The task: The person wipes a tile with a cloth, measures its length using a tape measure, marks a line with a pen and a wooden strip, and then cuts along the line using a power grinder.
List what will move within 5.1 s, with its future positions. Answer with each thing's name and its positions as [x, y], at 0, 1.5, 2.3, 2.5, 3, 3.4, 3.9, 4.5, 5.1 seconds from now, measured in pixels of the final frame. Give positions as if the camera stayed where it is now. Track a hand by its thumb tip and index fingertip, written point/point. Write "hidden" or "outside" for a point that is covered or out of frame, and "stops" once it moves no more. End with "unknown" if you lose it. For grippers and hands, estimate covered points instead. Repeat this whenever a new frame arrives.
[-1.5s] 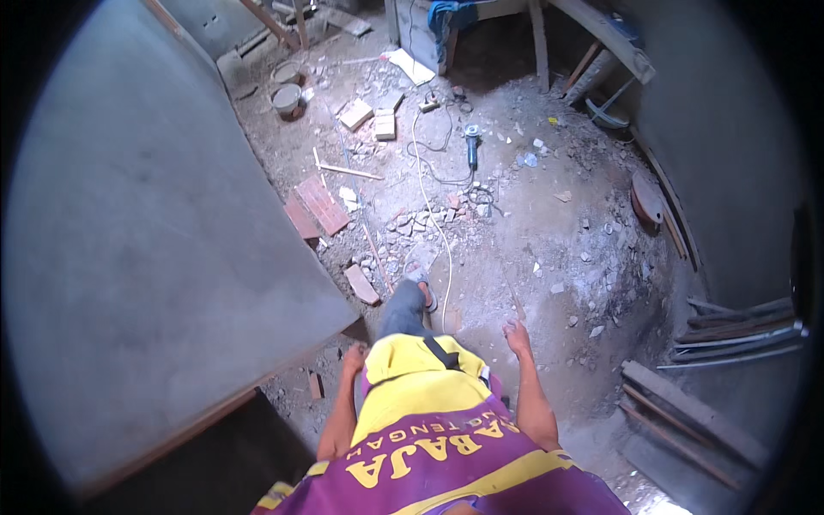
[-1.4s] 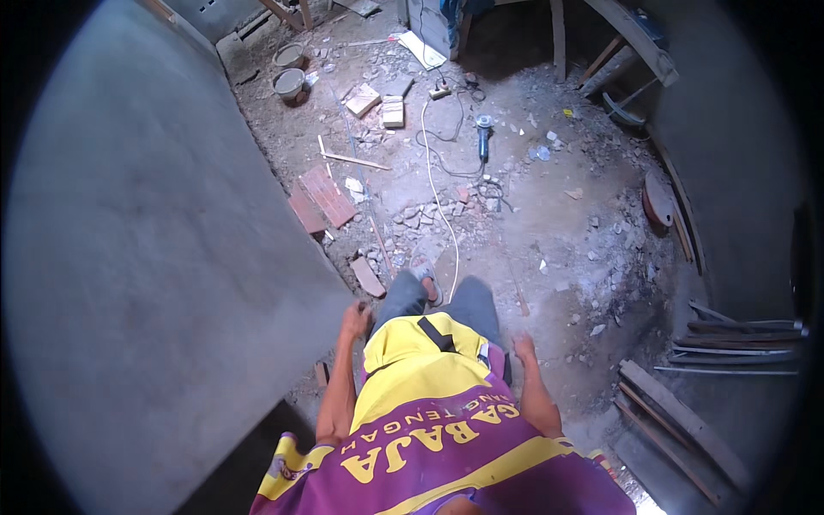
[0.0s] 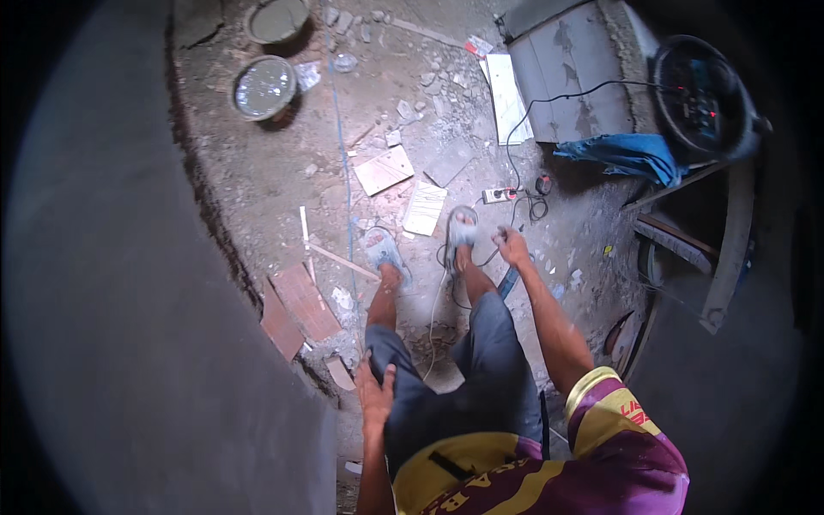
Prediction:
white marble-patterned tile: [510, 98] [466, 145] [525, 211] [541, 208] [563, 243] [529, 318] [297, 317] [413, 318] [422, 384]
blue cloth: [624, 154] [624, 154] [675, 181] [692, 205] [638, 226] [561, 171] [631, 321] outside hidden
left hand: [390, 367]/[365, 354] [502, 176]/[484, 150] [528, 255]/[494, 238] [556, 255]/[517, 229] [574, 369]/[524, 315] [506, 475]/[449, 407] unknown
right hand: [494, 236]/[502, 227] [479, 169]/[476, 173] [677, 210]/[680, 212] [699, 236]/[700, 232] [582, 241]/[590, 219] [559, 142]/[544, 139] [673, 239]/[611, 219] outside unknown

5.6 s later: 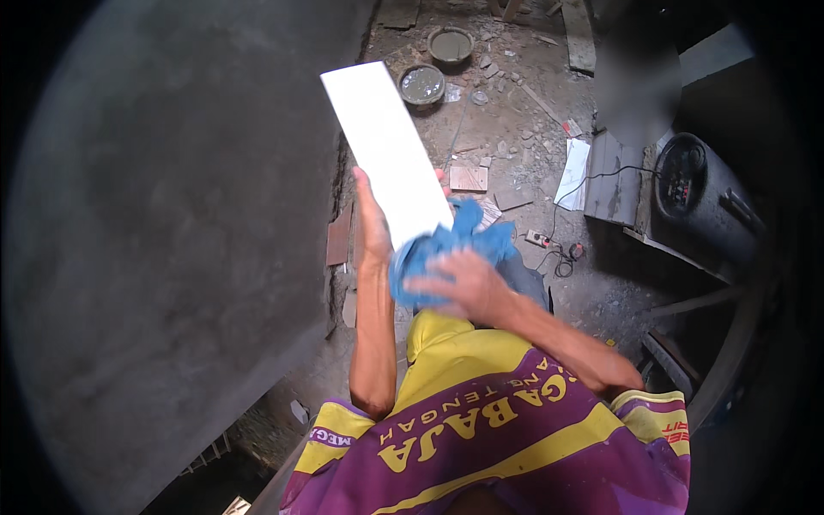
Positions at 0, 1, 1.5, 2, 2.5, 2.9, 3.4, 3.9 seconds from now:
white marble-patterned tile: [390, 167] [406, 267] [432, 320] [449, 255] [465, 211] [458, 202] [456, 204] [468, 205]
blue cloth: [448, 251] [633, 226] [633, 226] [633, 226] hidden hidden hidden hidden
left hand: [356, 171]/[421, 161] [394, 232]/[437, 254] [410, 276]/[433, 309] [401, 219]/[403, 216] [450, 169]/[447, 161] [454, 162]/[450, 152] [461, 165]/[457, 151] [476, 164]/[477, 153]
right hand: [427, 308]/[414, 283] [579, 250]/[581, 248] [488, 261]/[484, 263] [496, 274]/[493, 276] [481, 249]/[477, 250] [472, 243]/[468, 241] [566, 249]/[578, 251] [584, 255]/[587, 249]

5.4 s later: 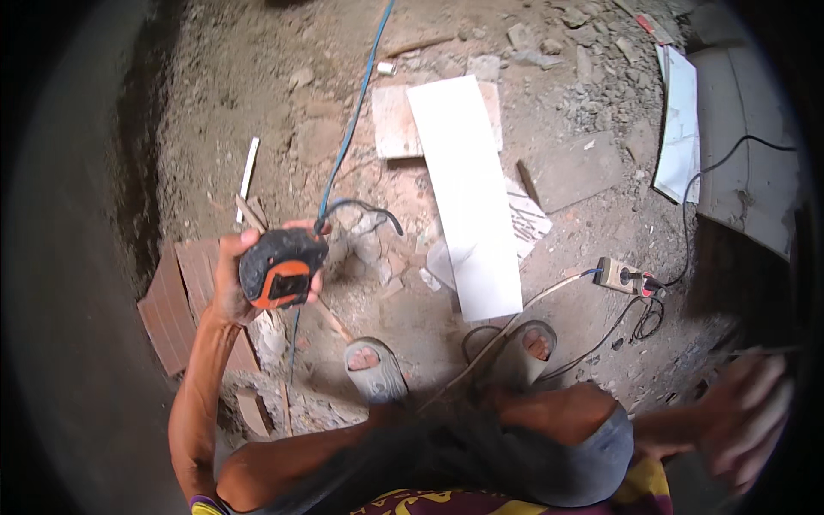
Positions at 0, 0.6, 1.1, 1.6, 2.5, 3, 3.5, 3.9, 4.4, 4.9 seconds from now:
black and orange tape measure: [282, 268] [254, 220] [141, 472] hidden outside outside outside outside outside outside
left hand: [248, 226]/[319, 236] [239, 162]/[304, 177] [116, 442]/[148, 437] unknown

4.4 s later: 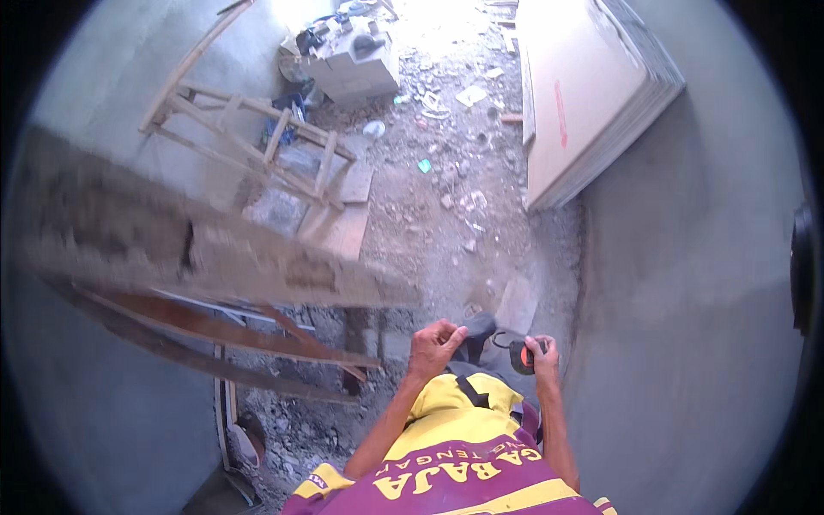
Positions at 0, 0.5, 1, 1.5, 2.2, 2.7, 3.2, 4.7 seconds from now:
black and orange tape measure: [523, 357] [496, 151] [430, 49] [403, 14] [401, 9] [416, 3] [392, 13] [418, 19]
black pen with white cap: hidden hidden hidden hidden [366, 34] [366, 34] [368, 21] [399, 26]
white and brown mug with blue lettering: hidden [342, 23] [342, 23] [342, 23] [342, 23] [342, 23] [342, 23] outside
left hand: [464, 341]/[458, 341] [507, 156]/[492, 135] [435, 42]/[433, 50] [407, 8]/[408, 14] [399, 12]/[402, 13] [414, 7]/[418, 7] [390, 13]/[393, 16] [411, 23]/[415, 24]
right hand: [524, 348]/[531, 348] [509, 142]/[502, 149] [439, 41]/[443, 50] [410, 10]/[415, 11] [375, 34]/[372, 35] [375, 44]/[370, 45] [371, 22]/[369, 23] outside

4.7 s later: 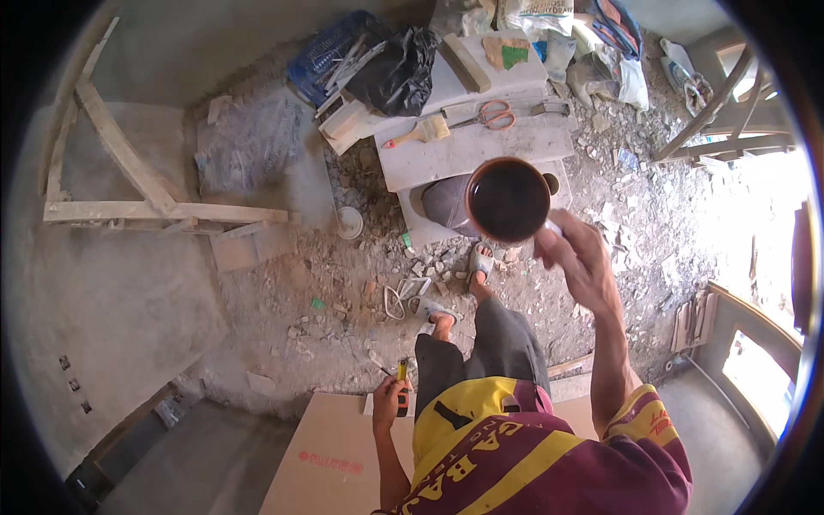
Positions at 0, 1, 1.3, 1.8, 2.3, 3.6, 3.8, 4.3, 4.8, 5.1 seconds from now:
black and orange tape measure: [400, 398] hidden hidden hidden [380, 430] [331, 433] [285, 465] [242, 469] [213, 467] [190, 456]
black pen with white cap: [381, 366] hidden hidden hidden [364, 411] [285, 444] [272, 449] [210, 456] [204, 464] [185, 450]
white and brown mug with blue lettering: [509, 201] outside hidden hidden [499, 220] [522, 165] hidden hidden hidden hidden
left hand: [400, 382]/[405, 381] [378, 363]/[383, 369] [378, 356]/[383, 362] [372, 365]/[377, 372] [372, 411]/[378, 412] [315, 435]/[321, 426] [273, 457]/[274, 452] [239, 467]/[236, 463] [209, 466]/[210, 462] [186, 453]/[187, 450]

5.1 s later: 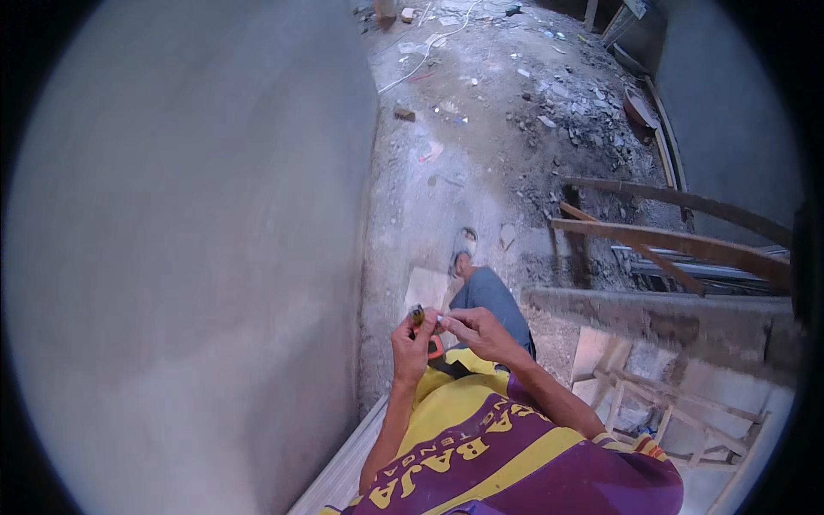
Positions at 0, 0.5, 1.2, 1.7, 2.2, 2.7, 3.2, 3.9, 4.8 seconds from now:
black and orange tape measure: [431, 346] [450, 109] outside outside outside outside outside outside outside
black pen with white cap: [445, 319] [458, 90] outside outside outside outside outside outside outside
left hand: [433, 316]/[439, 318] [445, 88]/[452, 98] outside outside outside outside outside outside outside
right hand: [446, 323]/[441, 324] [459, 87]/[457, 95] outside outside outside outside outside outside outside

